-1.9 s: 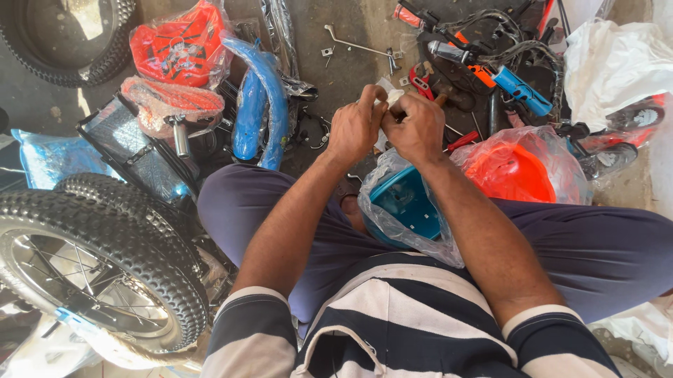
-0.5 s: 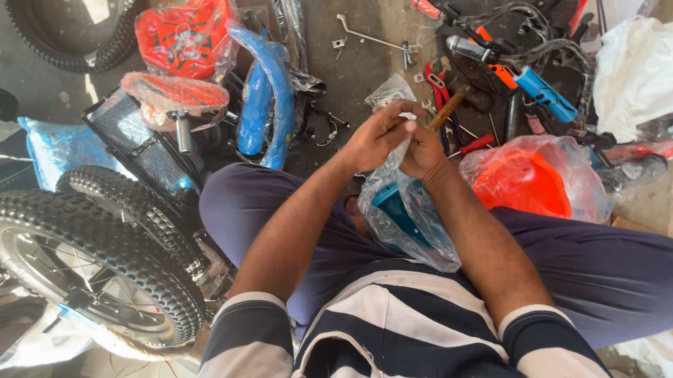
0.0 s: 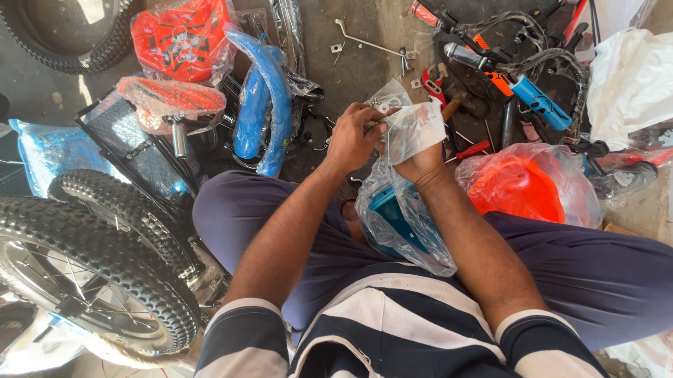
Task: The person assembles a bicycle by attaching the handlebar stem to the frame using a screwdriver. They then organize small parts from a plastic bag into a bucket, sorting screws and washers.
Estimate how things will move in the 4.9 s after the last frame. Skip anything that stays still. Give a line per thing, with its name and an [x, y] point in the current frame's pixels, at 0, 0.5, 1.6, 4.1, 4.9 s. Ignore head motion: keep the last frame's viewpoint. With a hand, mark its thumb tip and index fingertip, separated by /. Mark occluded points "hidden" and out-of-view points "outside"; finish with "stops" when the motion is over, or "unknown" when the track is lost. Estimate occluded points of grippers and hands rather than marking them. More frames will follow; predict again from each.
small translucent plastic parts bag: [413, 130] [413, 133] [403, 115] hidden hidden
left hand: [383, 128]/[383, 116] [381, 130]/[385, 108] [386, 130]/[373, 147] unknown
right hand: [424, 107]/[390, 112] [410, 116]/[393, 116] [408, 111]/[411, 104] [417, 150]/[419, 135] [358, 137]/[367, 132]

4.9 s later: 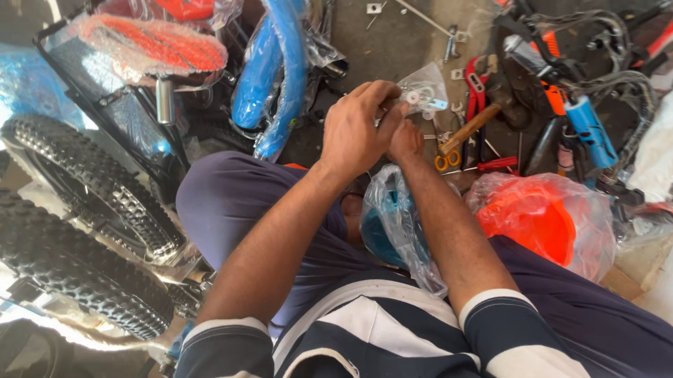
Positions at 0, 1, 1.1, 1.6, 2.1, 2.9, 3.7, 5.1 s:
metal bracket with ring: hidden [403, 103] [401, 110] [404, 92] [402, 153] [399, 238] [392, 233] [408, 218]
small metal screw with nut: hidden hidden hidden [411, 125] [466, 207] [450, 269] [434, 269] [466, 255]
left hand: [406, 107]/[396, 95] [396, 111]/[400, 110] [396, 117]/[398, 115] [416, 135]/[411, 126] [460, 225]/[468, 206] [446, 278]/[450, 271] [430, 272]/[434, 266] [431, 251]/[441, 242]
right hand: [379, 129]/[389, 123] [396, 142]/[395, 129] [396, 139]/[389, 128] [416, 132]/[412, 126] [484, 209]/[473, 201] [457, 259]/[447, 254] [439, 266]/[429, 250] [466, 263]/[468, 255]

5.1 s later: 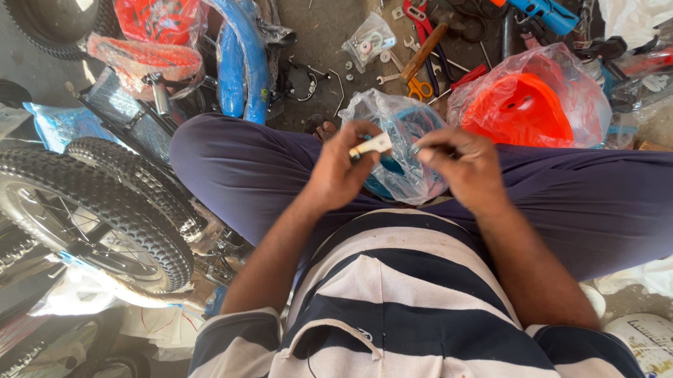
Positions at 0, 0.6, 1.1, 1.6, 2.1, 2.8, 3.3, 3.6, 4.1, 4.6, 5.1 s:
blue plastic basket in clear wrapping: [395, 147] [389, 141] [401, 143] [399, 142] [400, 151] [394, 152] [392, 156] [396, 154] [395, 151] [407, 156] [408, 148]
metal bracket with ring: [371, 146] hidden hidden hidden hidden hidden hidden hidden [394, 116] [426, 140] [421, 147]
left hand: [376, 151]/[377, 134] [367, 90]/[337, 91] [356, 117]/[357, 108] [410, 103]/[369, 113] [379, 122]/[387, 104] [383, 120]/[393, 98] [391, 121]/[400, 101] [400, 115]/[402, 99] [421, 167]/[426, 154] [408, 189]/[417, 179] [405, 194]/[417, 184]
right hand: [420, 156]/[420, 147] [385, 153]/[384, 151] [387, 179]/[384, 175] [374, 184]/[371, 180] [393, 160]/[390, 152] [398, 122]/[397, 117] [400, 116]/[413, 112] [405, 115]/[412, 108] [410, 108]/[405, 97] [452, 114]/[459, 117] [429, 135]/[438, 147]

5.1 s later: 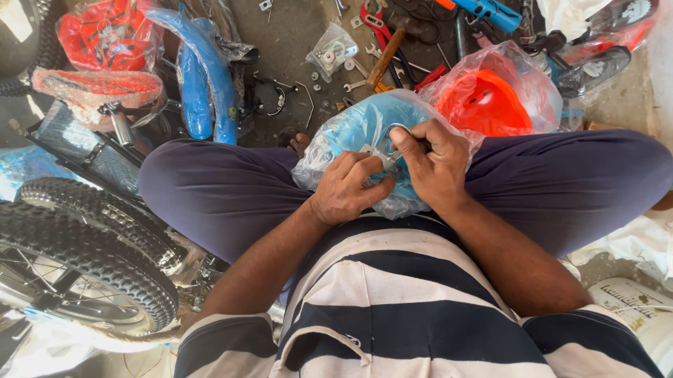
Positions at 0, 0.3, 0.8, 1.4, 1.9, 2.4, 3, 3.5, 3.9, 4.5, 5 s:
blue plastic basket in clear wrapping: [379, 147] [376, 149] [378, 156] [379, 157] [380, 155] [386, 158] [388, 157] [357, 121] [341, 118] [337, 127] [346, 133]
metal bracket with ring: [391, 145] [388, 152] [389, 156] [393, 158] [394, 160] [394, 164] [394, 162] [386, 119] [372, 110] [377, 136] [371, 132]
left hand: [382, 192]/[392, 182] [384, 187]/[389, 178] [380, 189]/[383, 180] [384, 192]/[386, 182] [383, 194]/[386, 183] [381, 196]/[382, 187] [383, 196]/[384, 190] [349, 149]/[347, 129] [354, 159]/[361, 145] [360, 137]/[359, 146] [354, 137]/[351, 149]
right hand: [396, 133]/[407, 144] [392, 143]/[401, 151] [426, 175]/[420, 161] [400, 184]/[398, 173] [400, 186]/[398, 175] [401, 189]/[401, 177] [406, 190]/[392, 180] [380, 151]/[375, 137] [362, 138]/[358, 125] [358, 153]/[358, 143] [360, 156]/[356, 146]

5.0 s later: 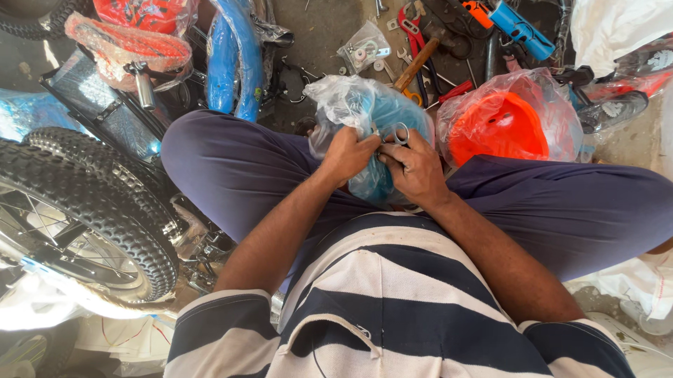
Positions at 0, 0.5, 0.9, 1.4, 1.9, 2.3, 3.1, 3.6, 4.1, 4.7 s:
left hand: [375, 137]/[369, 149] [376, 140]/[372, 145] [374, 135]/[369, 146] [376, 136]/[371, 151] [376, 135]/[378, 141] [375, 133]/[377, 137] [376, 136]/[378, 142] [378, 135]/[377, 146] [377, 133]/[379, 141] [378, 133]/[376, 147]

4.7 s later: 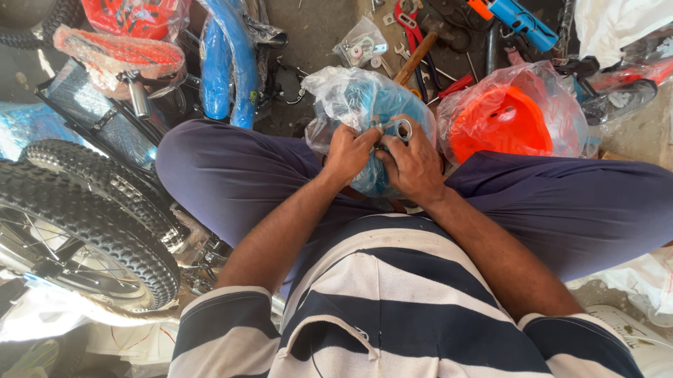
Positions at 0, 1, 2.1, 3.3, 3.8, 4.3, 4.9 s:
blue plastic basket in clear wrapping: [368, 127] [370, 128] [393, 137] [394, 130] stops
metal bracket with ring: [396, 129] [397, 128] hidden [417, 164] stops
small metal screw with nut: hidden hidden hidden hidden [389, 143] [389, 159] [387, 169]
left hand: [379, 129]/[377, 144] [379, 129]/[376, 143] [416, 150]/[404, 140] [344, 38]/[341, 31] [383, 143]/[390, 136] [385, 159]/[387, 154] [384, 169]/[387, 166]
right hand: [377, 153]/[384, 138] [378, 149]/[386, 137] [432, 112]/[438, 101] [424, 88]/[433, 82] [406, 135]/[393, 134] [403, 162]/[385, 154] [396, 173]/[383, 163]

